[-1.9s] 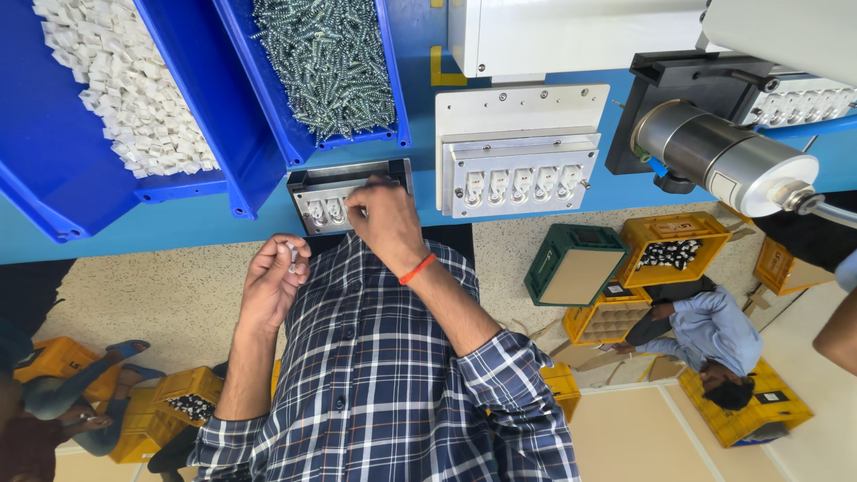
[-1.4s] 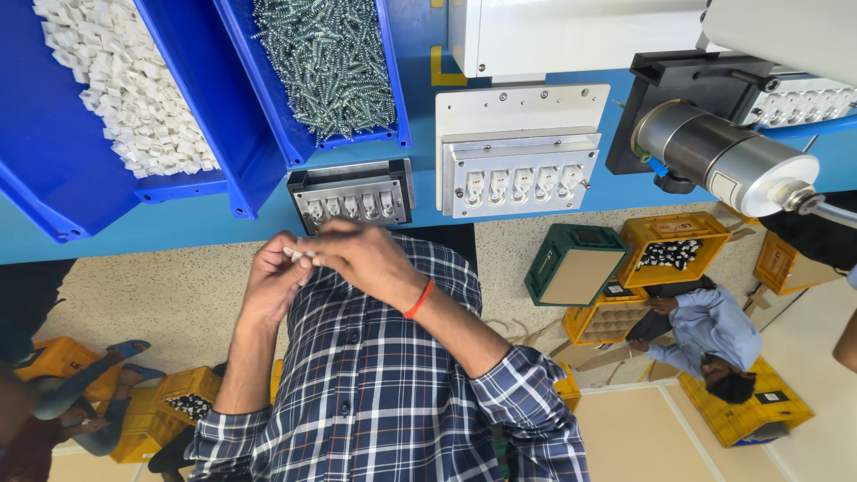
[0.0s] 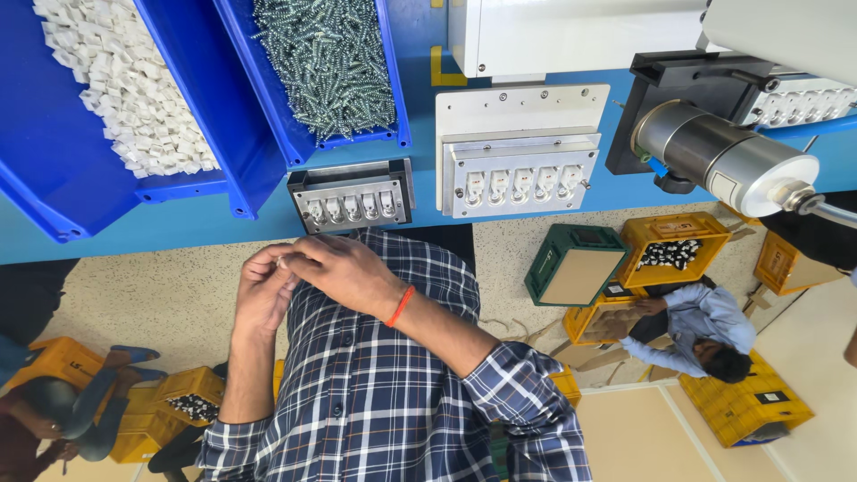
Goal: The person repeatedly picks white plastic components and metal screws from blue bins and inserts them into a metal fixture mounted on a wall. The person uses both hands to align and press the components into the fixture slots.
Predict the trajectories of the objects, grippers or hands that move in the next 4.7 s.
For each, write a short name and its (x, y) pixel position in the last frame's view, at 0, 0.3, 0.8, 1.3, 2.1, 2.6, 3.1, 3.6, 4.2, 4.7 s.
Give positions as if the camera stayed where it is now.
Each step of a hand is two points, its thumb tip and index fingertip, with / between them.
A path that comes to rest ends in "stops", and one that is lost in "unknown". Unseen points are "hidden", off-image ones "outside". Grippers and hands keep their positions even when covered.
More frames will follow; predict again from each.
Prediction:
metal five-slot fixture plate: (349, 206) (349, 206) (349, 206) (349, 206) (349, 206) (349, 206) (349, 206) (349, 206) (417, 251) hidden
small white plastic component: (283, 262) (297, 248) (323, 223) (303, 228) (271, 236) (298, 224) hidden hidden hidden hidden
small white plastic component: (368, 205) (368, 205) (368, 205) (368, 205) (367, 216) (321, 215) hidden hidden hidden hidden
left hand: (285, 261)/(291, 249) (260, 256)/(271, 251) (143, 200)/(90, 161) (238, 244)/(235, 238) (298, 237)/(286, 217) (328, 223)/(316, 209) (231, 243)/(258, 226) outside/(6, 257) (286, 267)/(288, 271) (544, 178)/(564, 138)
right hand: (303, 266)/(293, 259) (302, 263)/(299, 251) (325, 228)/(320, 218) (315, 216)/(311, 212) (359, 236)/(353, 208) (391, 217)/(389, 199) (276, 274)/(259, 260) (306, 234)/(285, 212) (435, 253)/(431, 229) (724, 195)/(732, 178)

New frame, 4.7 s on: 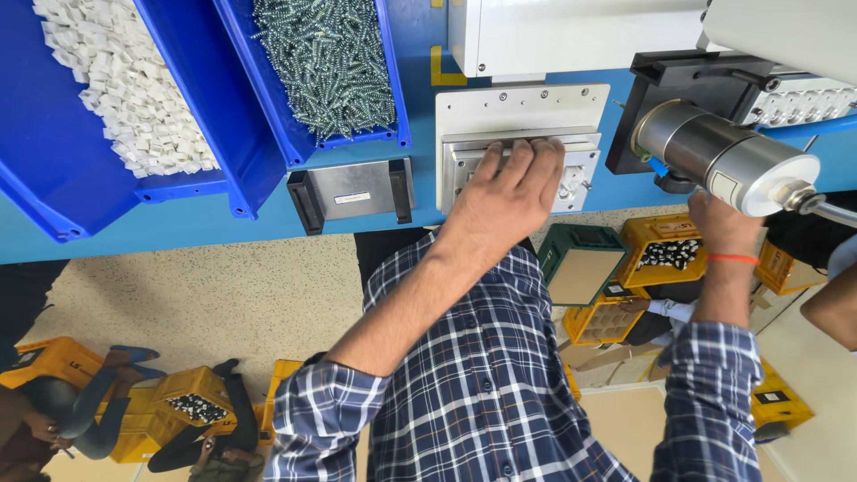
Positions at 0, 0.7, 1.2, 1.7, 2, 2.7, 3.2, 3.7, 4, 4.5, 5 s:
metal five-slot fixture plate: (522, 183) (351, 223) (348, 208) stops
metal five-slot fixture plate: (803, 103) (644, 154) (517, 195) (521, 196) (520, 196) (527, 199) (522, 186) stops
left hand: (538, 174)/(558, 133) (365, 252)/(364, 196) (365, 230)/(365, 178) (366, 225)/(363, 179) (363, 221)/(365, 179) (359, 221)/(367, 177) (360, 220)/(366, 178) (354, 219)/(364, 177) (383, 222)/(361, 175) (353, 161)/(324, 149) (337, 177)/(302, 160)
right hand: (720, 192)/(728, 175) (723, 193)/(751, 157) (515, 217)/(507, 152) (514, 216)/(502, 149) (517, 224)/(501, 158) (516, 224)/(511, 161) (521, 231)/(535, 159) (671, 137)/(677, 132) (679, 131)/(677, 130) (553, 221)/(556, 213) (510, 215)/(514, 210)

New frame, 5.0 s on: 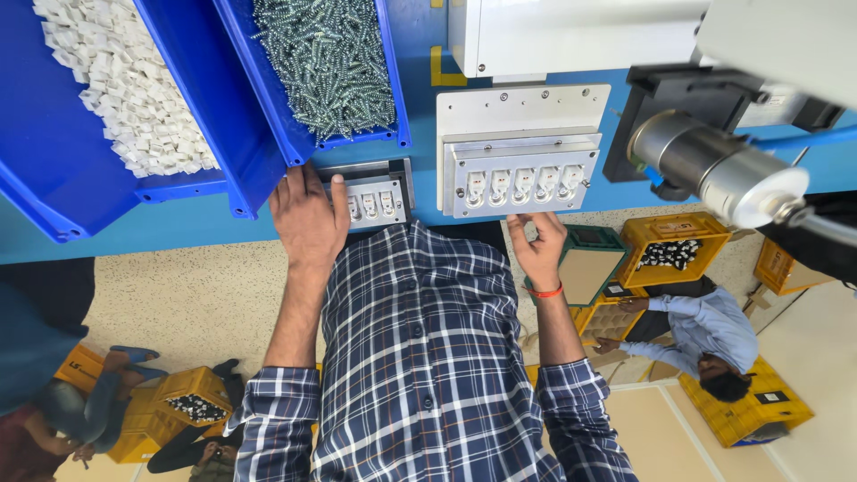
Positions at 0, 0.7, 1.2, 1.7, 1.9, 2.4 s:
left hand: (338, 177)/(303, 160) (335, 190)/(298, 162) (275, 197)/(273, 182) (271, 184)/(276, 172) (269, 180)/(267, 174) (259, 209)/(254, 209)
right hand: (510, 214)/(515, 210) (472, 225)/(477, 220) (456, 218)/(459, 211) (451, 221)/(452, 215) (450, 219)/(453, 214) (449, 209)/(447, 201)

